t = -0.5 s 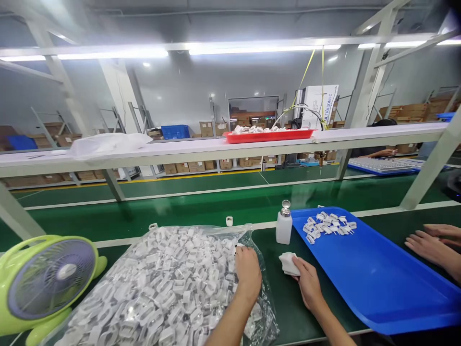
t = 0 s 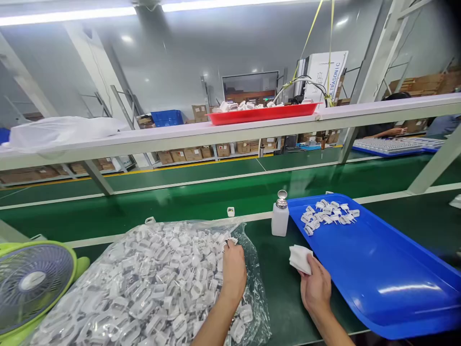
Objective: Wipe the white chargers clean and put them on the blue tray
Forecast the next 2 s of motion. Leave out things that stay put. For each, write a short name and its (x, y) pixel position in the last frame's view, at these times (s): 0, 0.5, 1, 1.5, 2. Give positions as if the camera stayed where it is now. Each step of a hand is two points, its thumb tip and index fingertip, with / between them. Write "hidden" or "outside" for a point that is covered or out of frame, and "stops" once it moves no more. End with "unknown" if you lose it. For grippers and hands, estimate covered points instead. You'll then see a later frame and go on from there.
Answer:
white wiping cloth: (300, 259) (369, 260) (368, 278) (323, 288) (298, 299)
white charger plug: (232, 241) (273, 263) (284, 284) (290, 292) (288, 299)
left hand: (229, 259)/(239, 257) (262, 270)/(276, 268) (279, 289)/(285, 279) (286, 299)/(288, 280) (279, 301)/(292, 289)
right hand: (306, 252)/(305, 252) (354, 255)/(374, 261) (350, 266)/(350, 264) (332, 283)/(332, 300) (302, 315)/(285, 293)

